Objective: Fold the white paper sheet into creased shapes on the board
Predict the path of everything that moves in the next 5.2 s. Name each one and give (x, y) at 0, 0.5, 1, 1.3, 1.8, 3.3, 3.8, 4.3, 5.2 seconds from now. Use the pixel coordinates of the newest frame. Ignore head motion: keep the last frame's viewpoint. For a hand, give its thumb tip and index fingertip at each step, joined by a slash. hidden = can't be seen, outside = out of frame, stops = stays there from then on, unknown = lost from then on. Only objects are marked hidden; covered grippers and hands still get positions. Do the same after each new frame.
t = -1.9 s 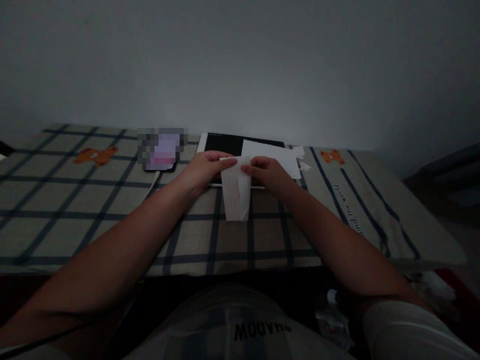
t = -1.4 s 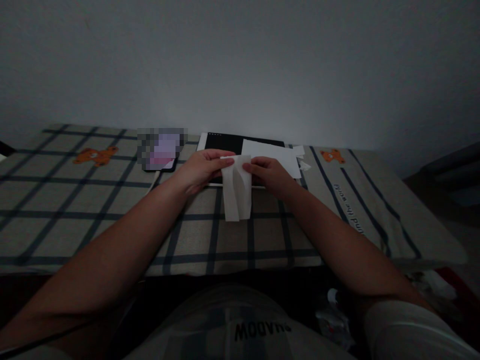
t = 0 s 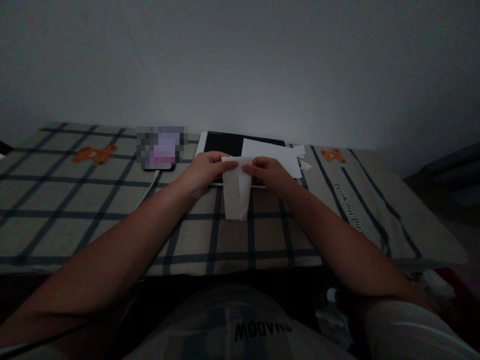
folded white paper sheet: (237, 187) (237, 186) (236, 185) (239, 176) (235, 184) (234, 188) (235, 191) (234, 182) (234, 176)
left hand: (240, 163)/(234, 162) (241, 163)/(235, 161) (240, 163)/(236, 161) (240, 165)/(233, 166) (239, 158)/(233, 161) (238, 160)/(233, 163) (239, 163)/(235, 166) (235, 155)/(231, 154) (234, 178)/(241, 173)
right hand: (240, 167)/(248, 173) (243, 164)/(248, 171) (244, 164)/(247, 171) (248, 156)/(248, 163) (242, 165)/(245, 169) (240, 167)/(241, 172) (244, 159)/(248, 171) (240, 167)/(242, 171) (243, 171)/(237, 168)

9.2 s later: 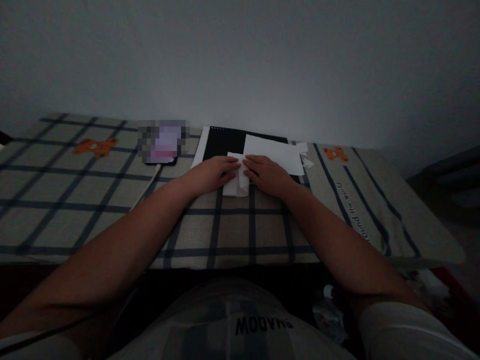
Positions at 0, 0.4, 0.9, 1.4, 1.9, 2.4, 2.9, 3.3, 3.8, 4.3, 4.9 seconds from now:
right hand: (245, 172)/(241, 163) (245, 172)/(242, 162) (245, 172)/(238, 167) (245, 173)/(239, 167) (245, 174)/(240, 166) (245, 177)/(240, 167) (244, 177)/(239, 166) (250, 167)/(244, 168) stops

